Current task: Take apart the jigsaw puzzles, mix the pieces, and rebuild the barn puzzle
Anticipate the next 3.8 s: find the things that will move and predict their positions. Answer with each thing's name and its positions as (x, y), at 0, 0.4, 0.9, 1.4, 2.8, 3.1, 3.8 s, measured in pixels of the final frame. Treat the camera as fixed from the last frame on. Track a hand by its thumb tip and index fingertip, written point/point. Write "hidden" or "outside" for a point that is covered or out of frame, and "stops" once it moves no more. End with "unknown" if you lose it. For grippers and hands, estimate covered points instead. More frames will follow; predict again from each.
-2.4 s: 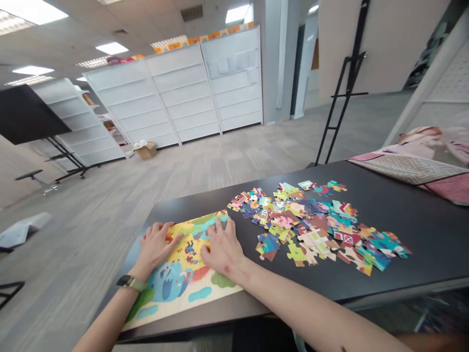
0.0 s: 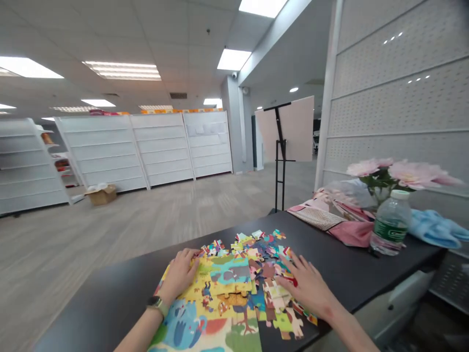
yellow animal jigsaw puzzle: (208, 311) (206, 298) (197, 297) (191, 301) (185, 322) (166, 351) (172, 318)
pile of colorful loose jigsaw pieces: (271, 274) (262, 264) (254, 260) (248, 263) (252, 274) stops
left hand: (198, 259)/(201, 255) (224, 268)/(222, 259) (218, 261)/(218, 251) (217, 290)/(215, 254) outside/(226, 296) outside/(212, 351) (238, 271)/(241, 258)
right hand: (278, 278)/(280, 257) (262, 286)/(260, 260) (235, 299)/(233, 261) (242, 302)/(235, 266) (232, 347)/(220, 338) unknown

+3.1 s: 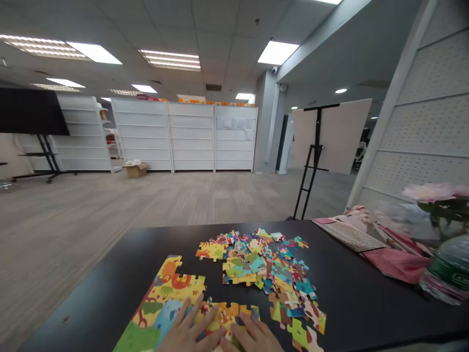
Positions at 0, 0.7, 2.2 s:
yellow animal jigsaw puzzle: (183, 313) (195, 286) (204, 281)
left hand: (204, 340)/(223, 328) (261, 264)/(265, 254) (279, 293)/(277, 262)

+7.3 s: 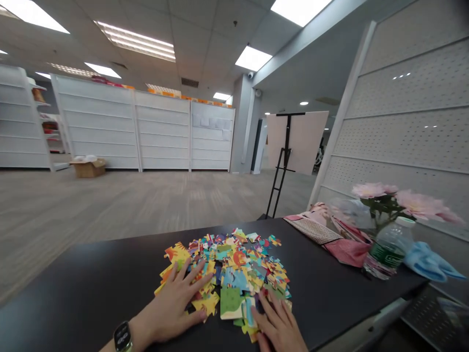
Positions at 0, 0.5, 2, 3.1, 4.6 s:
pile of colorful loose jigsaw pieces: (232, 277) (228, 275) (224, 271) (239, 276) (239, 281)
left hand: (205, 312)/(214, 274) (200, 313)/(200, 263) (189, 282)/(191, 251) (235, 273)/(238, 252) (205, 327)/(220, 302)
right hand: (266, 327)/(253, 306) (242, 289)/(247, 260) (198, 297)/(209, 255) (244, 322)/(242, 295) (224, 274)/(219, 265)

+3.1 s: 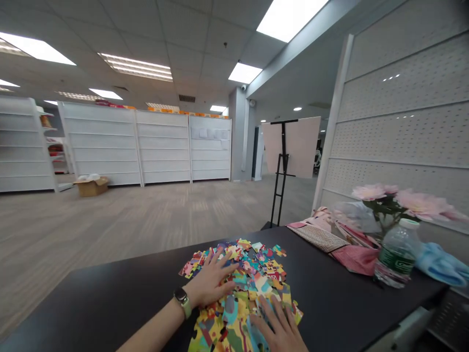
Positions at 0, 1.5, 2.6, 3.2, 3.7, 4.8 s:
pile of colorful loose jigsaw pieces: (243, 293) (243, 299) (247, 295) (237, 276) (233, 277) (234, 307)
left hand: (238, 291)/(241, 266) outside/(225, 324) outside/(255, 294) (223, 284)/(217, 254) (219, 263)/(216, 250) outside/(246, 298)
right hand: (251, 346)/(247, 314) (227, 292)/(222, 282) (260, 336)/(255, 318) (267, 251)/(269, 244) (249, 264)/(251, 257) (269, 289)/(270, 278)

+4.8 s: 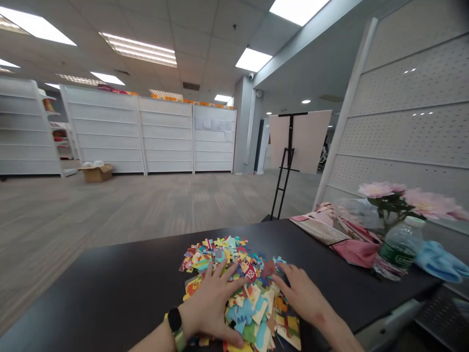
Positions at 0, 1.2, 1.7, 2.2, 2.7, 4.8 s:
pile of colorful loose jigsaw pieces: (239, 289) (225, 287) (223, 283) (226, 281) (223, 291) (220, 282)
left hand: (246, 351)/(251, 282) (250, 336)/(257, 270) (252, 330)/(254, 326) (253, 315)/(264, 295) (209, 351)/(210, 298) unknown
right hand: (273, 275)/(273, 266) (253, 266)/(256, 265) (227, 249)/(229, 244) (277, 330)/(270, 300) (251, 273)/(253, 257) (228, 332)/(226, 313)

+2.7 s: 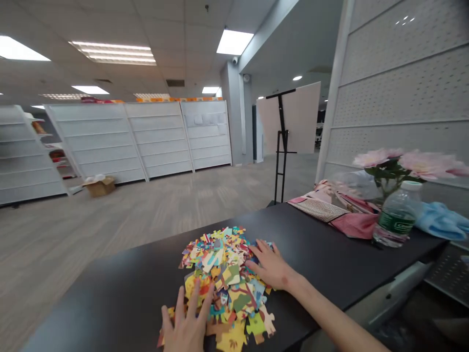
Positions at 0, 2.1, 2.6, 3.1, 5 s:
pile of colorful loose jigsaw pieces: (224, 282) (219, 274) (219, 269) (220, 264) (219, 265)
right hand: (248, 261)/(250, 245) (229, 319)/(226, 302) unknown

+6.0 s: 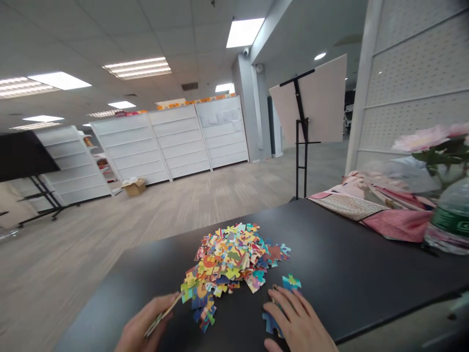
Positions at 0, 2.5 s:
left hand: (173, 300)/(179, 286) (214, 314)/(218, 255)

